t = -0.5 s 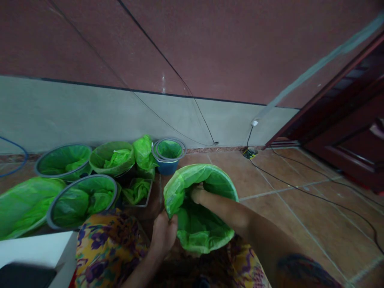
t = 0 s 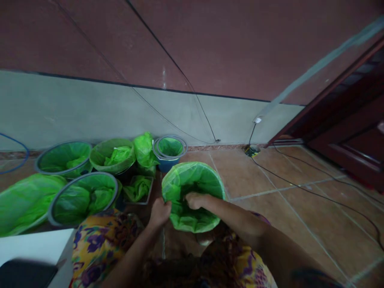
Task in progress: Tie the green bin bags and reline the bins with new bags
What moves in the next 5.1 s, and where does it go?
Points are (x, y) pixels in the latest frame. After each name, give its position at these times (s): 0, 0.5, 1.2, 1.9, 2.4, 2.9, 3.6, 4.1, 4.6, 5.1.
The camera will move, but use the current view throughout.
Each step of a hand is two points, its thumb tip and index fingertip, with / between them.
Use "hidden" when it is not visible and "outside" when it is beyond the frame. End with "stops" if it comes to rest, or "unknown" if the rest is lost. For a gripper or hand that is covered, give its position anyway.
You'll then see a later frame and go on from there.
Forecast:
green bin bag: (193, 196) (179, 184) (180, 182) (180, 183) (176, 182) stops
blue waste bin: (193, 199) (179, 186) (180, 184) (180, 185) (176, 184) stops
left hand: (169, 203)/(171, 207) (163, 185)/(163, 187) (168, 203)/(169, 205) (169, 204)/(171, 204) (154, 193)/(162, 182) (162, 202)/(163, 204) (159, 201)/(161, 201) (169, 202)/(172, 201) (165, 196)/(168, 193) (163, 203)/(166, 206)

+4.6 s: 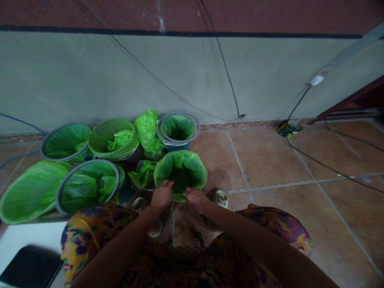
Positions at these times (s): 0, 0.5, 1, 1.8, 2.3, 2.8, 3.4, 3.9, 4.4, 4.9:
green bin bag: (180, 174) (180, 174) (176, 175) (174, 176) (175, 176) (175, 176) (179, 174) (188, 172) stops
blue waste bin: (180, 177) (180, 176) (176, 178) (174, 178) (175, 178) (175, 179) (179, 177) (188, 174) stops
left hand: (169, 190)/(173, 185) (167, 197)/(170, 199) (163, 200)/(170, 194) (169, 201)/(176, 190) (174, 200)/(175, 200) (173, 199)/(174, 196) (170, 200)/(171, 203) (172, 197)/(182, 192) (176, 196)/(178, 198) (178, 195)/(178, 195)
right hand: (188, 201)/(185, 199) (189, 200)/(186, 198) (191, 198)/(186, 196) (190, 186)/(188, 186) (188, 194)/(184, 192) (182, 203)/(180, 203) (185, 205)/(183, 202) (197, 193)/(192, 190) (198, 188)/(197, 188) (190, 204)/(185, 198)

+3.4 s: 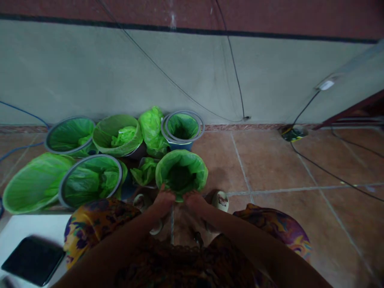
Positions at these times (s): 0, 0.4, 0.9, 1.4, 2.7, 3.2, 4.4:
green bin bag: (182, 174) (191, 172) (191, 172) (191, 172) (181, 176) stops
blue waste bin: (182, 176) (191, 174) (191, 174) (191, 174) (181, 178) stops
left hand: (172, 198)/(173, 202) (175, 196)/(184, 191) (179, 195)/(180, 197) (180, 195)/(180, 195) (174, 200)/(176, 201) (173, 192)/(175, 192) (182, 202)/(182, 196)
right hand: (187, 204)/(184, 201) (200, 194)/(195, 189) (201, 188)/(199, 188) (192, 204)/(187, 197) (196, 197)/(195, 199) (194, 190)/(193, 190) (196, 189)/(190, 185)

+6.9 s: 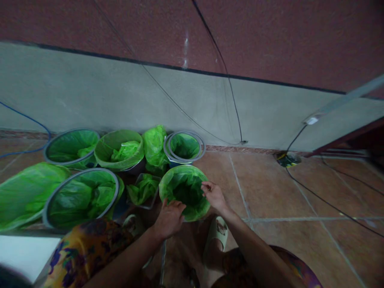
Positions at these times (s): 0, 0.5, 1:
grey bin rim ring: (184, 146) (184, 147) (187, 178)
left hand: (183, 216)/(187, 209) (177, 216)/(182, 210) (153, 165)/(157, 169)
right hand: (203, 185)/(201, 183) (195, 155)/(196, 153) (215, 178)/(214, 178)

